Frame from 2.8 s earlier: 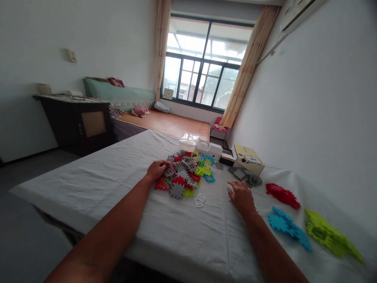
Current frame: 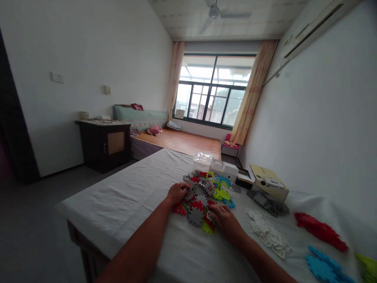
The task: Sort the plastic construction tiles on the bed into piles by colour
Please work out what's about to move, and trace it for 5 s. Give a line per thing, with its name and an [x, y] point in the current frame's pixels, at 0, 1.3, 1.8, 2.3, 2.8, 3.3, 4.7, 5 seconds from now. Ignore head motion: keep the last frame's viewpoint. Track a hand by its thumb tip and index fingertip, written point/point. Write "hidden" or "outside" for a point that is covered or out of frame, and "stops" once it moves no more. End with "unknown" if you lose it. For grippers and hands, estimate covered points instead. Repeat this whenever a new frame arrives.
red perforated square tile: hidden [231, 206] [296, 227] [340, 265] [336, 232] hidden hidden hidden
grey perforated tile: hidden [220, 227] [220, 227] [220, 227] [220, 227] [220, 227] [307, 229] [274, 196]
right hand: [212, 215]/[208, 208] [231, 214]/[230, 200] [300, 237]/[297, 219] [347, 278]/[339, 259] [332, 230]/[338, 230] [282, 205]/[280, 203] [302, 231]/[300, 221] [272, 195]/[271, 190]

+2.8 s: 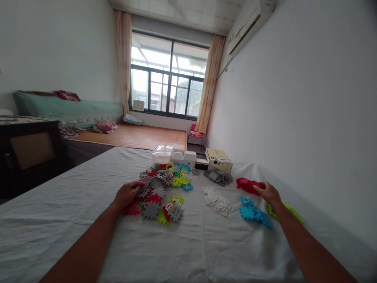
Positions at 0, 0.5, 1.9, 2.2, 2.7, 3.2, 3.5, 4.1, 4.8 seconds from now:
grey perforated tile: [176, 213] [176, 213] [241, 190] [222, 172] hidden hidden hidden hidden hidden
white four-pane window piece: [169, 208] [169, 208] [169, 208] [169, 208] [164, 209] [181, 194] hidden hidden hidden
red triangular tile: [166, 213] [166, 213] [166, 213] [166, 213] [166, 213] [166, 213] [166, 213] [172, 202] [253, 183]
right hand: [255, 186]/[258, 184] [226, 178]/[225, 177] [238, 193]/[237, 187] [220, 172]/[219, 168] [165, 218]/[162, 205] [183, 194]/[181, 194] [193, 193]/[191, 190] [175, 210]/[171, 197] [249, 183]/[252, 177]

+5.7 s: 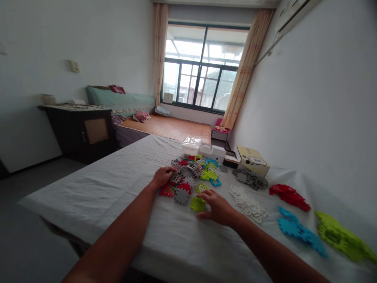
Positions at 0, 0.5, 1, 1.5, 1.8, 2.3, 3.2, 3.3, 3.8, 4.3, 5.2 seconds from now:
lime green solid square tile: [198, 204] [222, 197] [360, 237] hidden hidden hidden hidden hidden hidden hidden hidden
white lattice piece: [205, 196] [205, 196] [205, 196] [205, 196] [205, 195] [235, 188] hidden hidden hidden hidden hidden
small white window piece: [203, 188] [203, 188] [203, 188] [203, 188] [203, 188] [203, 188] [209, 196] [211, 195] [232, 186] hidden hidden
lime green open-centre tile: [203, 189] [203, 189] [203, 189] [203, 189] [203, 189] [203, 189] [206, 196] [207, 196] [225, 198] [215, 190] hidden
right hand: [199, 214]/[194, 198] [227, 197]/[221, 194] outside/[376, 239] [225, 197]/[221, 193] [200, 198]/[200, 189] [230, 185]/[230, 184] [205, 203]/[206, 196] [206, 200]/[206, 193] [227, 184]/[226, 183] [215, 198]/[211, 184] unknown

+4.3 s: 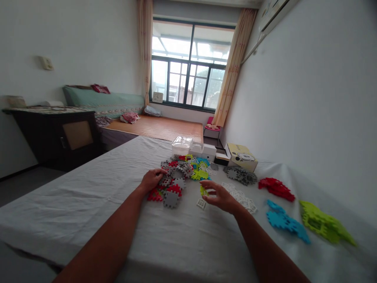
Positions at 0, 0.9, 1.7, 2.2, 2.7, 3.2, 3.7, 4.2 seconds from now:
white arched window piece: [201, 204] [201, 204] [207, 196] hidden hidden hidden hidden hidden
grey solid square tile: [171, 200] [171, 200] [171, 200] [171, 200] [186, 198] [221, 173] hidden hidden
red solid square tile: [174, 189] [174, 189] [174, 189] [174, 189] [174, 189] [174, 189] [174, 189] [181, 201]

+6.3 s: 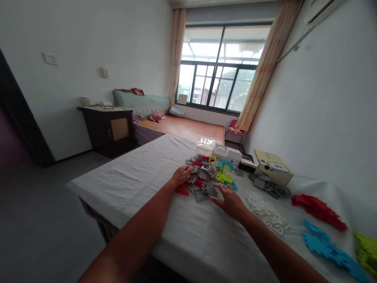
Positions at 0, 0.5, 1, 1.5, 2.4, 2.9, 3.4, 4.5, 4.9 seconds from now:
grey toothed tile: [212, 192] [218, 191] [265, 179] hidden hidden hidden hidden hidden hidden
small red toothed tile: hidden hidden hidden hidden [204, 185] [211, 189] [305, 197] hidden hidden
red solid square tile: [199, 182] [199, 182] [199, 182] [199, 182] [199, 182] [199, 182] [199, 182] [199, 183] [212, 194]
left hand: [191, 168]/[192, 170] [188, 166]/[190, 167] [189, 166]/[190, 167] [188, 167]/[190, 167] [189, 168]/[190, 168] [189, 168]/[191, 168] [189, 168]/[190, 167] [194, 175]/[192, 178] [188, 168]/[189, 168]
right hand: [214, 197]/[213, 187] [219, 196]/[217, 183] [260, 174]/[260, 172] [208, 193]/[204, 182] [240, 175]/[239, 175] [211, 194]/[208, 184] [309, 196]/[309, 194] [201, 189]/[201, 185] [218, 203]/[212, 190]

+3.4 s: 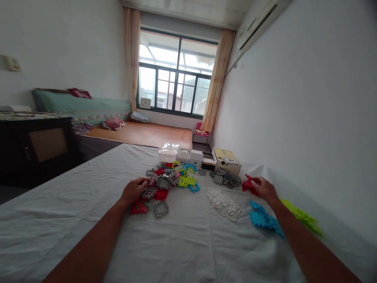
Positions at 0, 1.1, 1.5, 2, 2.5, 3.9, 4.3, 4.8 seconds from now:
red solid square tile: [161, 194] [160, 197] [175, 205] [178, 205] [205, 190] hidden hidden hidden
red open-centre square tile: hidden hidden [175, 208] [178, 210] [178, 207] [244, 182] [248, 185] [249, 183]
left hand: [148, 182]/[150, 180] [153, 189]/[151, 193] [146, 182]/[149, 181] stops
right hand: [251, 182]/[251, 180] [162, 203]/[162, 199] [180, 212]/[174, 201] [181, 215]/[180, 199] [210, 197]/[209, 183] [241, 182]/[244, 179] [249, 190]/[248, 182] [246, 183]/[244, 178]

